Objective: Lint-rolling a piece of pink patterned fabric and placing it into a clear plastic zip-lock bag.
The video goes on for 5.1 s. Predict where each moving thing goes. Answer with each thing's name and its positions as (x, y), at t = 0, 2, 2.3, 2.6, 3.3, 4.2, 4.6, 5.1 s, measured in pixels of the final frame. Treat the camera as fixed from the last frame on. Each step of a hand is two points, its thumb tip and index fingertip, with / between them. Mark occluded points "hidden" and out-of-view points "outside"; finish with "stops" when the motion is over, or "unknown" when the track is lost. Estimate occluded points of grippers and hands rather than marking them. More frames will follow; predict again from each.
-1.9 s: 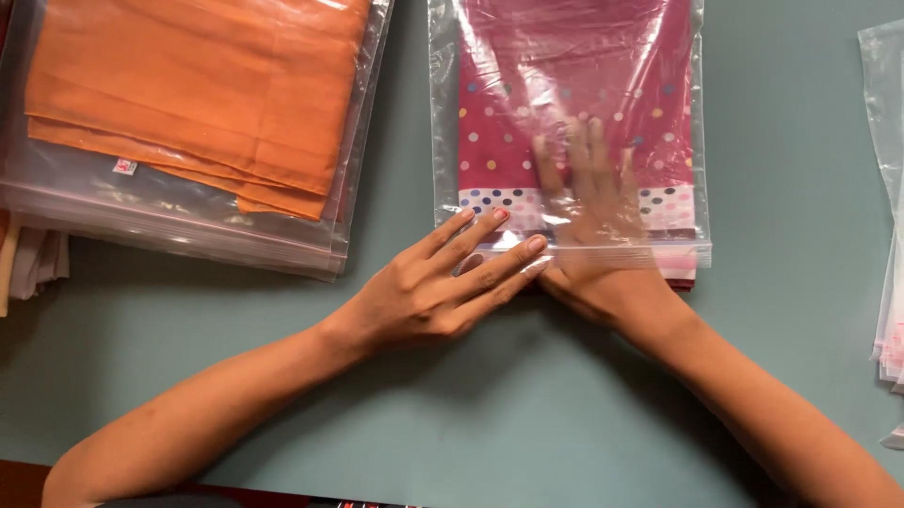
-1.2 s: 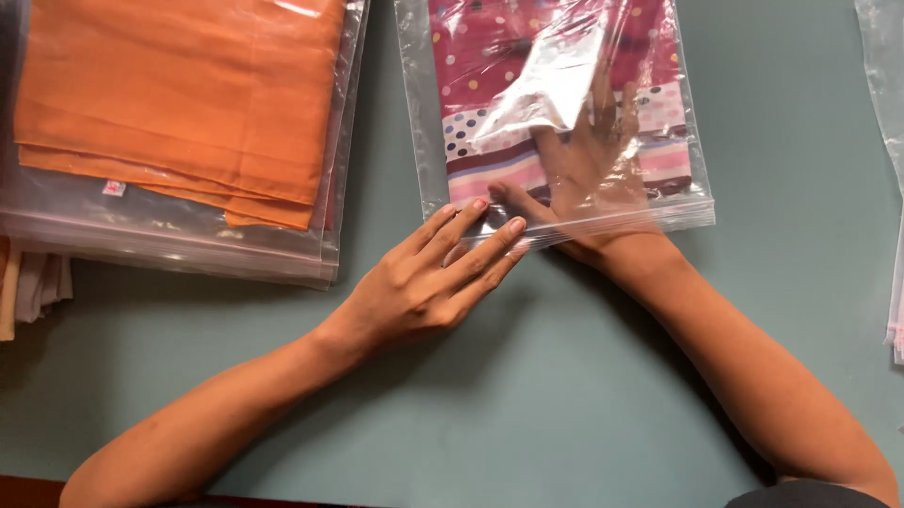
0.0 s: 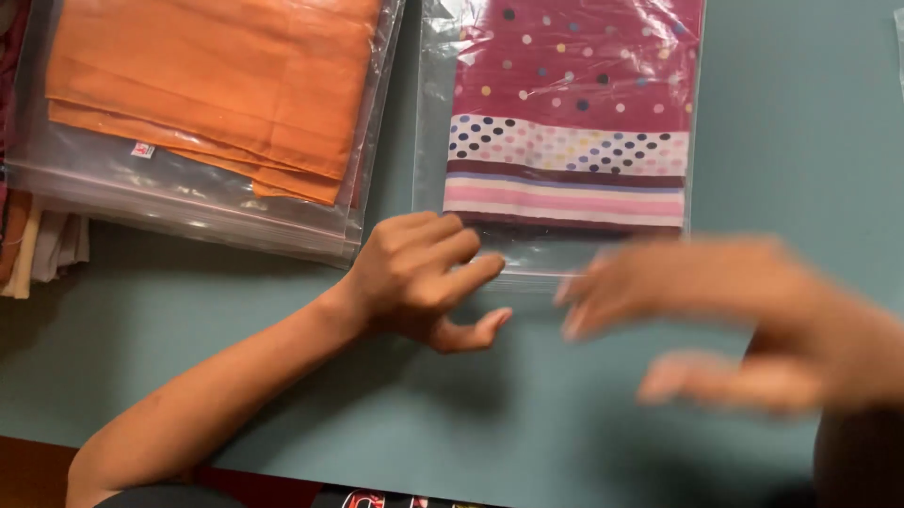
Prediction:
pink polka-dot fabric: (575, 85) (596, 119) (581, 121) (592, 99) (651, 126) (670, 119) (655, 121) (646, 127)
clear zip-lock bag: (562, 106) (570, 131) (565, 135) (612, 99) (649, 114) (660, 111) (645, 112) (640, 114)
right hand: (650, 388)/(584, 338) (581, 161)/(661, 41) (543, 287)/(572, 159) (761, 204)/(765, 93) (680, 296)/(667, 234) (719, 293)/(711, 263) (723, 263)/(709, 256) (718, 280)/(705, 261)

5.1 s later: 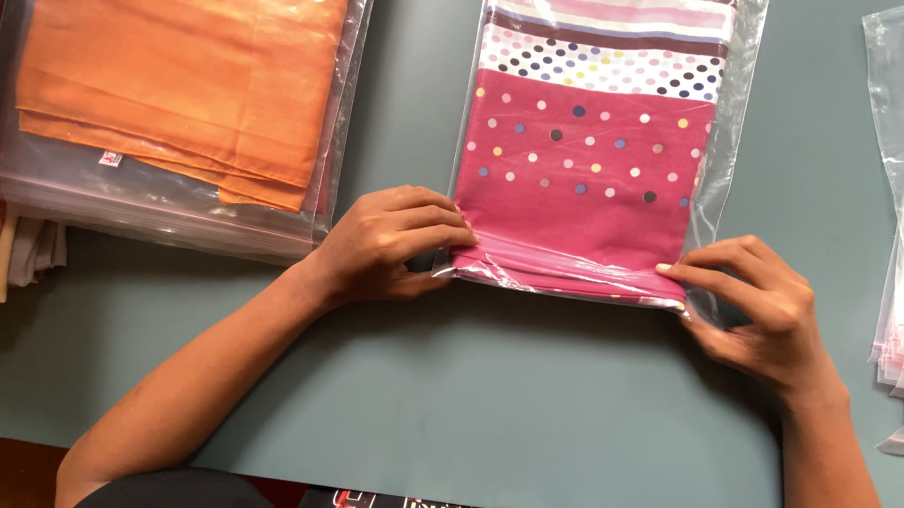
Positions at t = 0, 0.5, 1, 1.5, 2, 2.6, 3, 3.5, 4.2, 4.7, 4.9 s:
pink polka-dot fabric: (589, 144) (594, 140) (600, 136) (591, 134) (593, 128) (574, 156) (598, 153) (585, 163) (610, 146) (611, 149) (598, 155)
clear zip-lock bag: (600, 127) (607, 126) (614, 124) (604, 122) (607, 114) (584, 146) (609, 143) (596, 153) (629, 131) (628, 131) (615, 137)
left hand: (464, 255)/(471, 237) (471, 229)/(479, 183) (472, 208)/(467, 178) (470, 190)/(461, 134) (453, 232)/(480, 207) (450, 251)/(469, 204) (464, 249)/(483, 204) (459, 221)/(472, 212) (466, 212)/(457, 129) (468, 204)/(480, 200) (463, 199)/(480, 191)
right hand: (684, 290)/(670, 271) (687, 270)/(718, 225) (682, 250)/(686, 222) (669, 246)/(658, 225) (679, 286)/(667, 260) (670, 265)/(648, 255) (689, 259)/(668, 248) (678, 270)/(669, 254) (688, 238)/(811, 174) (680, 247)/(713, 203) (678, 247)/(706, 200)

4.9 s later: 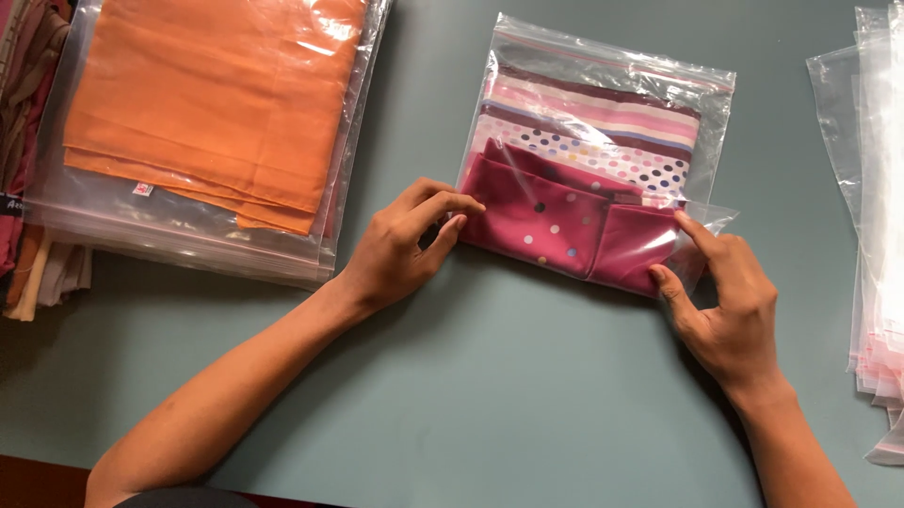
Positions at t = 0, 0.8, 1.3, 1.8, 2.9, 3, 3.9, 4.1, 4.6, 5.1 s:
pink polka-dot fabric: (582, 179) (571, 179) (566, 182) (562, 173) (518, 209) (519, 204) (528, 204) stops
clear zip-lock bag: (596, 164) (584, 163) (579, 165) (576, 154) (531, 189) (532, 184) (541, 184) stops
left hand: (461, 220)/(476, 213) (453, 216)/(471, 211) (453, 222)/(473, 211) (452, 217)/(471, 207) (498, 265)/(508, 202) (496, 262)/(510, 203) (501, 266)/(515, 204) (496, 259)/(507, 198) stops
right hand: (660, 263)/(682, 219) (695, 251)/(701, 198) (568, 314)/(582, 225) (562, 248)/(558, 168) (503, 289)/(513, 199) (506, 289)/(519, 197) (528, 292)/(516, 223) (528, 290)/(522, 219) (525, 293)/(532, 209) (525, 293)/(535, 209)

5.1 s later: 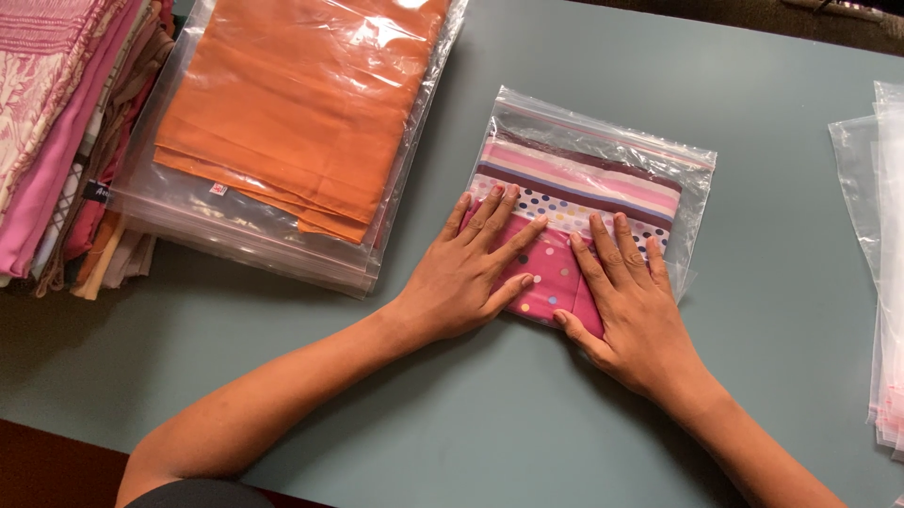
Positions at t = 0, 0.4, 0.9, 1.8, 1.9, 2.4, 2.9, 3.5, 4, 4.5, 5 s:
pink polka-dot fabric: (568, 231) (568, 232) (570, 234) (565, 235) (565, 235) (567, 235) (570, 235) (569, 250) (595, 242) (603, 209) (604, 199)
clear zip-lock bag: (582, 214) (583, 215) (585, 217) (580, 218) (581, 219) (581, 218) (585, 217) (582, 235) (604, 228) (615, 205) (616, 194)
left hand: (532, 279)/(545, 217) (536, 281)/(546, 218) (531, 271)/(527, 200) (552, 306)/(564, 234) (551, 307)/(564, 234) (544, 292)/(556, 230) (535, 281)/(538, 208) (492, 324)/(525, 240) (510, 217)/(498, 225) (519, 170)/(515, 134) (609, 214)/(622, 152)
right hand: (558, 314)/(574, 235) (557, 315)/(574, 236) (556, 316)/(573, 238) (562, 315)/(584, 235) (561, 316)/(577, 243) (564, 317)/(576, 248) (570, 317)/(579, 245) (629, 355)/(611, 284) (707, 278)/(684, 260) (714, 223)/(700, 191) (598, 241)/(624, 161)

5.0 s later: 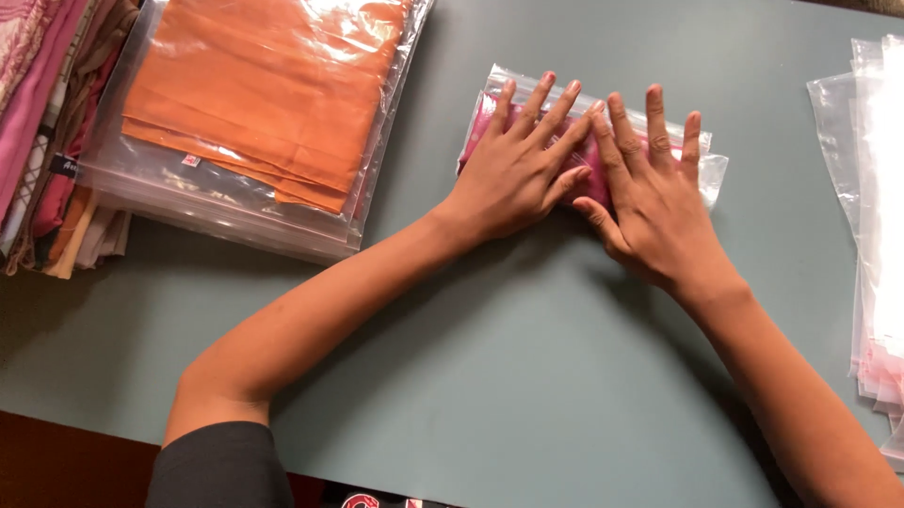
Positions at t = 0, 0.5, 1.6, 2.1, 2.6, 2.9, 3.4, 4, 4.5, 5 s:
pink polka-dot fabric: (582, 159) (578, 155) (587, 161) (585, 163) (602, 212) (564, 241) (552, 262) (585, 200) (593, 172) (576, 224)
clear zip-lock bag: (593, 154) (588, 148) (597, 154) (595, 157) (609, 226) (554, 249) (536, 265) (569, 217) (583, 188) (596, 219)
left hand: (588, 176)/(599, 111) (580, 168)/(592, 112) (579, 165)/(578, 99) (572, 158)/(562, 85) (598, 114)/(638, 97) (668, 177)/(703, 152) (481, 267)/(530, 206) (513, 227)/(506, 209) (548, 240)/(555, 215) (583, 294)/(525, 280)
right hand: (576, 200)/(600, 117) (579, 192)/(576, 131) (591, 187)/(584, 131) (597, 190)/(607, 126) (595, 304)/(629, 244) (598, 320)/(571, 270) (594, 354)/(597, 240) (624, 257)/(623, 228) (593, 299)/(606, 263) (673, 253)/(671, 215)

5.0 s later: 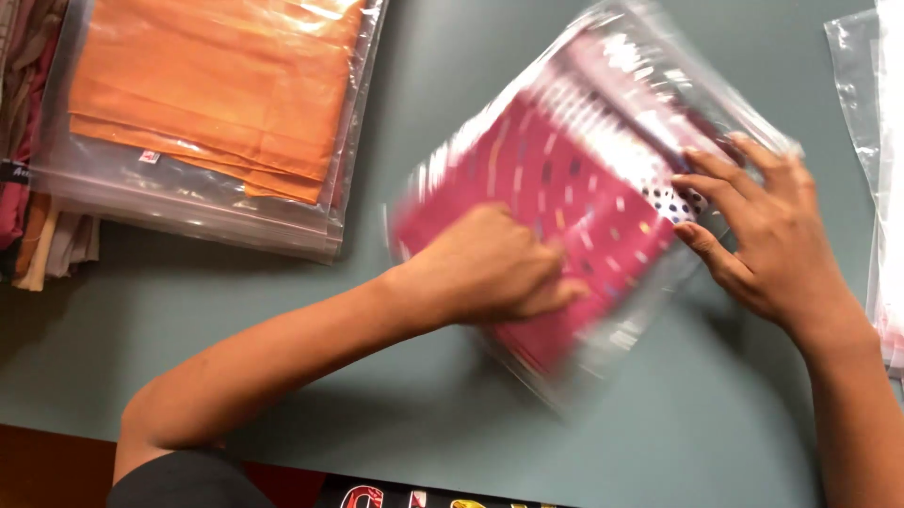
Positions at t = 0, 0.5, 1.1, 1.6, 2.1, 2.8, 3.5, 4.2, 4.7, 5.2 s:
pink polka-dot fabric: (572, 205) (557, 295) (555, 292) (555, 291) (557, 289) (563, 279) (576, 262) (605, 251) (596, 253) (594, 253)
clear zip-lock bag: (593, 198) (571, 282) (569, 281) (567, 279) (571, 275) (576, 267) (589, 249) (618, 243) (607, 245) (605, 245)
left hand: (583, 281)/(521, 268) (613, 113)/(599, 89) (656, 102)/(659, 88) (665, 104)/(664, 106) (662, 99)/(653, 98) (627, 94)/(617, 98) (569, 33)/(502, 65) (519, 82)/(517, 85) (514, 88)/(509, 87) (513, 90)/(508, 91)
right hand: (678, 230)/(675, 187) (674, 134)/(680, 105) (678, 105)/(696, 81) (680, 108)/(688, 114) (687, 98)/(699, 108) (695, 96)/(706, 102) (730, 80)/(739, 89) (767, 75)/(781, 83) (541, 94)/(545, 52) (524, 85)/(539, 82)

